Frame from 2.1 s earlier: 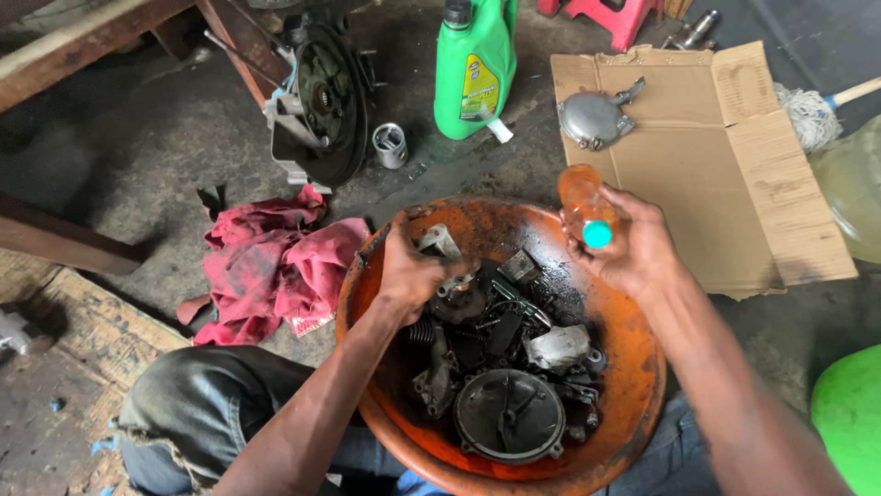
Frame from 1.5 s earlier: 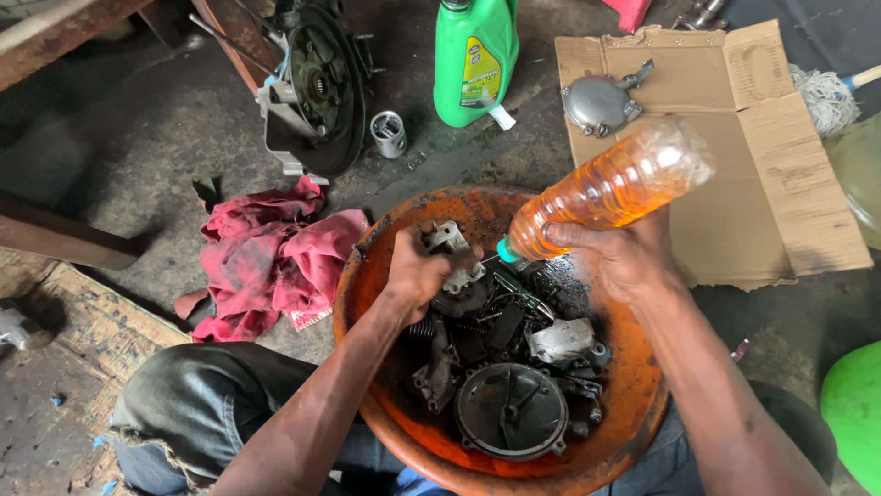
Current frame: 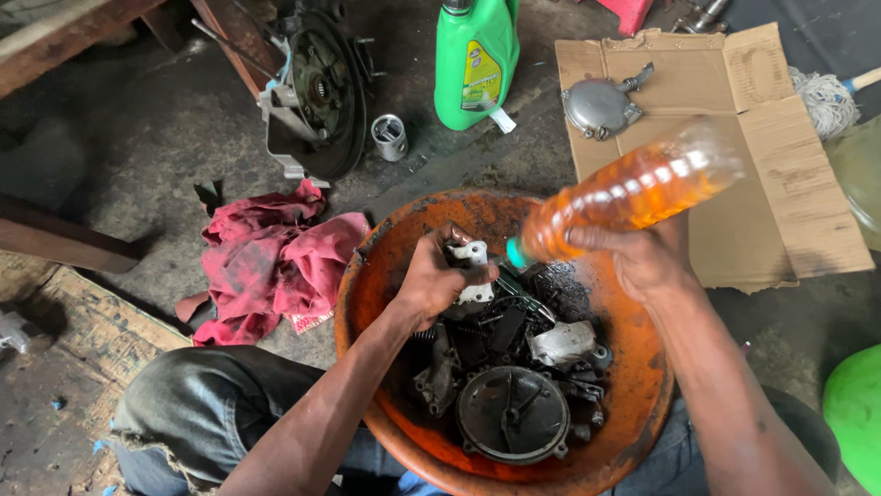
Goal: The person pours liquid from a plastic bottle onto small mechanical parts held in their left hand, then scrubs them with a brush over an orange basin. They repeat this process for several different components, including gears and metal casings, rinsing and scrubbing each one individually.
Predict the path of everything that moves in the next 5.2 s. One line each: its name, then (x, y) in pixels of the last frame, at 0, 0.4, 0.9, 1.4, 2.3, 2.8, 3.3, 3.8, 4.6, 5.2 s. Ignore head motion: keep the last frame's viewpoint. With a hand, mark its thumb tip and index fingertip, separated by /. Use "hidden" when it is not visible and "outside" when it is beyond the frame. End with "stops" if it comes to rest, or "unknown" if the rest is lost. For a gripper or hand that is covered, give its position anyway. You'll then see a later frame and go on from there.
plastic bottle of orange liquid with teal cap: (628, 194) (626, 188) (621, 194) (636, 190) (633, 187) (635, 192) (635, 190) (636, 188) (657, 176) (655, 180)
rectangular metal reed valve plate: (471, 270) (474, 273) (475, 265) (473, 263) (473, 263) (469, 263) (463, 262) (443, 261) (434, 252) (454, 250)
left hand: (495, 270)/(476, 249) (442, 209)/(492, 246) (457, 228)/(478, 228) (447, 217)/(476, 216) (420, 208)/(477, 219) (417, 201)/(478, 213) (413, 205)/(470, 220) (433, 224)/(460, 237) (428, 228)/(467, 217) (468, 244)/(481, 234)
right hand: (576, 234)/(599, 181) (574, 224)/(602, 171) (566, 241)/(582, 189) (577, 234)/(616, 176) (567, 227)/(597, 183) (573, 237)/(603, 189) (578, 228)/(602, 189) (582, 222)/(612, 172) (599, 208)/(619, 172) (603, 212)/(617, 182)

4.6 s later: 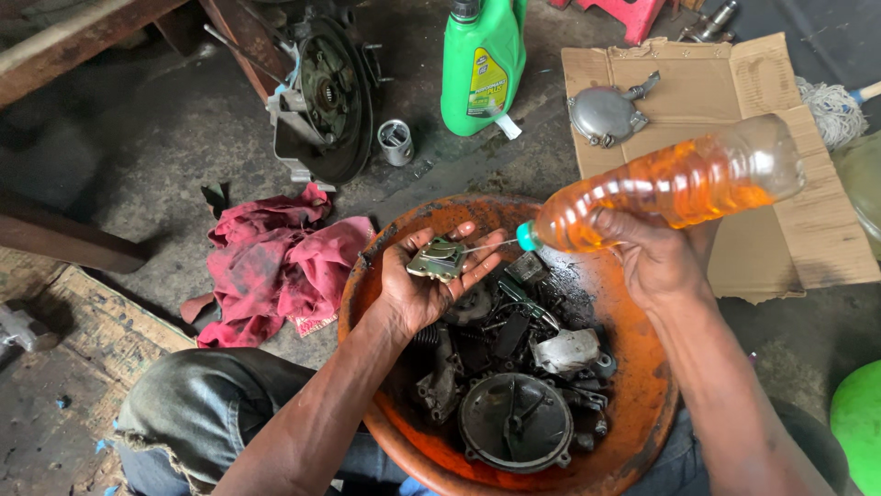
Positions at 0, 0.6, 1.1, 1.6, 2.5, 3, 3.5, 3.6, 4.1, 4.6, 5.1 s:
plastic bottle of orange liquid with teal cap: (661, 187) (659, 191) (668, 190) (675, 193) (672, 186) (639, 195) (640, 195) (643, 193) (648, 190) (646, 187) (641, 194)
rectangular metal reed valve plate: (438, 259) (457, 257) (468, 252) (464, 249) (459, 258) (457, 262) (454, 266) (454, 264) (461, 266) (466, 267) (461, 253)
left hand: (431, 235)/(471, 224) (471, 252)/(484, 242) (476, 267)/(468, 225) (472, 265)/(467, 220) (460, 245)/(458, 225) (468, 251)/(456, 233) (457, 221)/(459, 239) (461, 229)/(458, 236) (437, 225)/(468, 243) (443, 224)/(480, 236) (411, 216)/(472, 221)
right hand: (603, 218)/(622, 182) (606, 221)/(621, 192) (615, 225)/(642, 186) (613, 221)/(637, 193) (637, 201)/(646, 174) (603, 214)/(617, 185) (596, 219)/(620, 179) (598, 218)/(623, 182) (593, 216)/(613, 191) (594, 211)/(616, 183) (594, 225)/(613, 187)

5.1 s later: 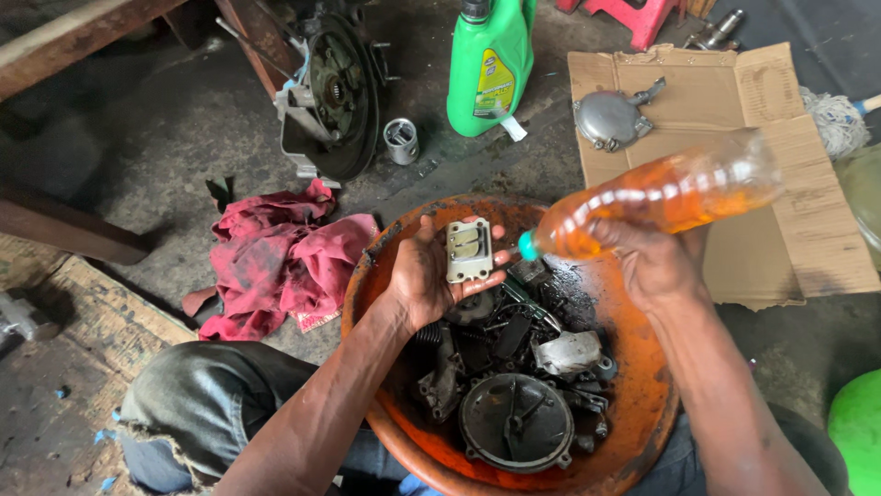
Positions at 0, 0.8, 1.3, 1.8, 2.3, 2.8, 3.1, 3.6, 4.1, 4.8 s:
plastic bottle of orange liquid with teal cap: (651, 196) (635, 200) (654, 195) (657, 196) (673, 189) (668, 193) (663, 198) (689, 189) (708, 192) (689, 196)
rectangular metal reed valve plate: (468, 251) (475, 251) (446, 251) (480, 255) (484, 262) (487, 264) (491, 260) (544, 261) (608, 271) (610, 296)
left hand: (419, 213)/(480, 219) (425, 208)/(491, 228) (429, 216)/(458, 266) (452, 221)/(499, 254) (459, 231)/(497, 252) (461, 230)/(497, 243) (462, 223)/(498, 234) (478, 224)/(497, 232) (519, 246)/(523, 229) (490, 260)/(513, 238)
right hand: (603, 226)/(624, 189) (580, 238)/(598, 200) (602, 224)/(630, 176) (599, 226)/(623, 185) (617, 217)/(642, 177) (610, 219)/(631, 185) (610, 227)/(639, 188) (634, 211)/(673, 169) (695, 181)/(675, 175) (720, 170)/(667, 184)

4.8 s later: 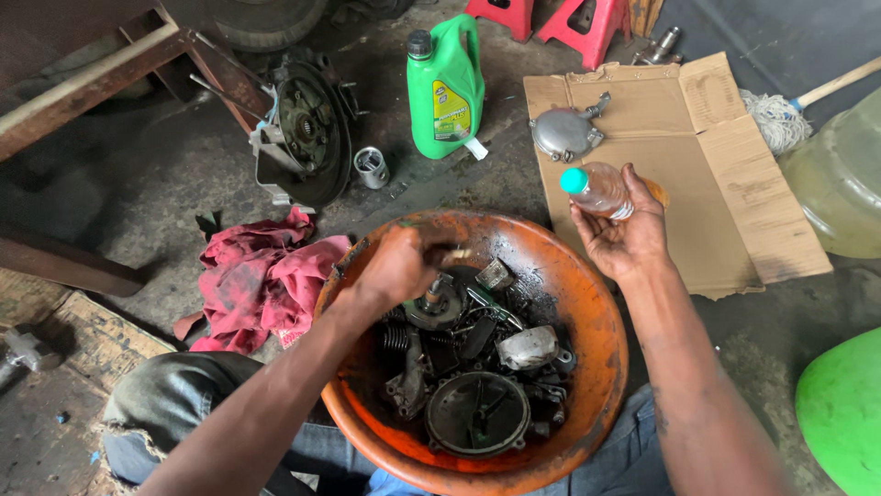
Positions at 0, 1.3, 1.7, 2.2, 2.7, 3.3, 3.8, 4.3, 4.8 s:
plastic bottle of orange liquid with teal cap: (610, 192) (620, 198) (561, 200) (516, 182) stops
rectangular metal reed valve plate: (453, 255) (532, 179) stops
small steel gear: hidden hidden hidden hidden hidden hidden (417, 274) (426, 284) (436, 278)
small worn scrubbing brush: (493, 276) (493, 276) (493, 276) (493, 276) (493, 276) (507, 266) (497, 277) (436, 271) (445, 274)
left hand: (435, 261)/(455, 240) (487, 176)/(495, 163) (427, 267)/(422, 266) (416, 272)/(415, 265) (411, 305)/(410, 285) (403, 317)/(394, 293) (407, 242)/(427, 257) (432, 258)/(450, 261) (431, 256)/(444, 257)
right hand: (632, 166)/(594, 183) (644, 176)/(606, 192) (579, 172)/(555, 190) (539, 157)/(526, 172) (525, 229)/(518, 220) (503, 279)/(503, 269) (495, 281)/(494, 276) (435, 284)/(445, 281) (451, 287)/(446, 275)

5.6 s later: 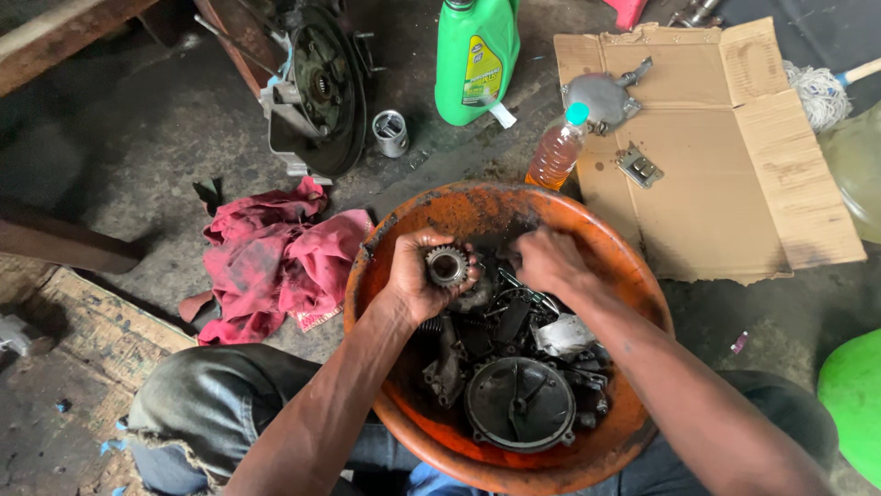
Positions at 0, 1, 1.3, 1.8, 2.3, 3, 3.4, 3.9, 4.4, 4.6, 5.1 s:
small steel gear: (446, 266) (463, 269) (468, 273) (459, 271) (465, 261) (459, 278) (461, 275) (443, 263) (454, 278) stops
small worn scrubbing brush: (511, 256) (462, 300) (472, 289) (531, 254) (524, 264) (496, 290) (487, 289) (511, 255) (487, 271) (471, 298) (475, 285)
left hand: (445, 235)/(461, 242) (458, 236)/(471, 241) (465, 240)/(479, 244) (460, 238)/(475, 240) (450, 230)/(476, 247) (457, 243)/(471, 253) (456, 235)/(467, 256) (441, 229)/(450, 245) (443, 223)/(467, 254) (437, 220)/(453, 249) (434, 213)/(458, 252)
right hand: (525, 267)/(518, 257) (472, 295)/(477, 286) (485, 288)/(485, 270) (531, 255)/(537, 240) (523, 269)/(518, 253) (512, 262)/(499, 250) (520, 279)/(493, 265) (527, 261)/(508, 246) (503, 265)/(492, 246) (493, 290)/(464, 284) (497, 284)/(469, 276)

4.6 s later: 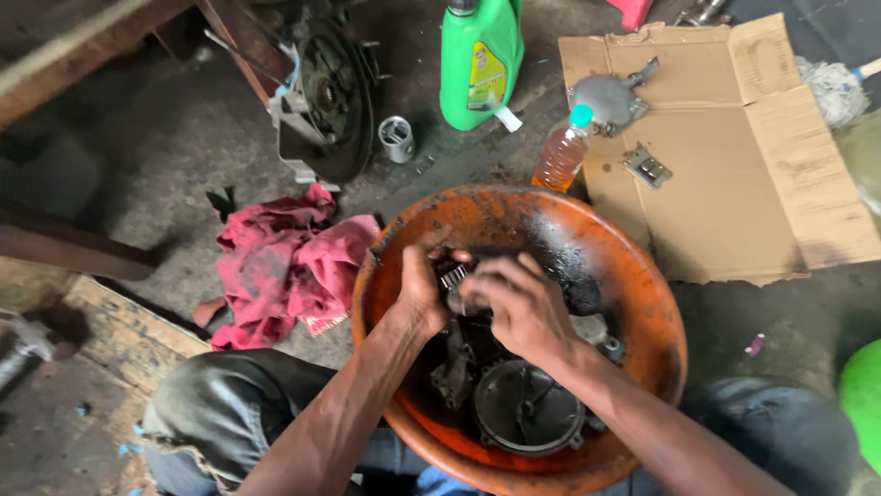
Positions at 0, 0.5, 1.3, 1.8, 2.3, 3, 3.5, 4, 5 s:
small worn scrubbing brush: (465, 298) (466, 290) (528, 240) (524, 254) (478, 289) (463, 259) (475, 283) (523, 242) (474, 286)
left hand: (442, 223)/(458, 252) (438, 217)/(463, 254) (431, 222)/(442, 241) (437, 225)/(448, 246) (455, 247)/(451, 239) (453, 245)/(467, 248) (454, 245)/(460, 244) (449, 241)/(451, 244) (441, 244)/(447, 247)
right hand: (498, 292)/(468, 286) (502, 285)/(473, 278) (530, 250)/(526, 233) (535, 266)/(528, 252) (484, 296)/(493, 284) (469, 272)/(484, 261) (481, 292)/(490, 270) (527, 259)/(531, 245) (475, 293)/(483, 278)

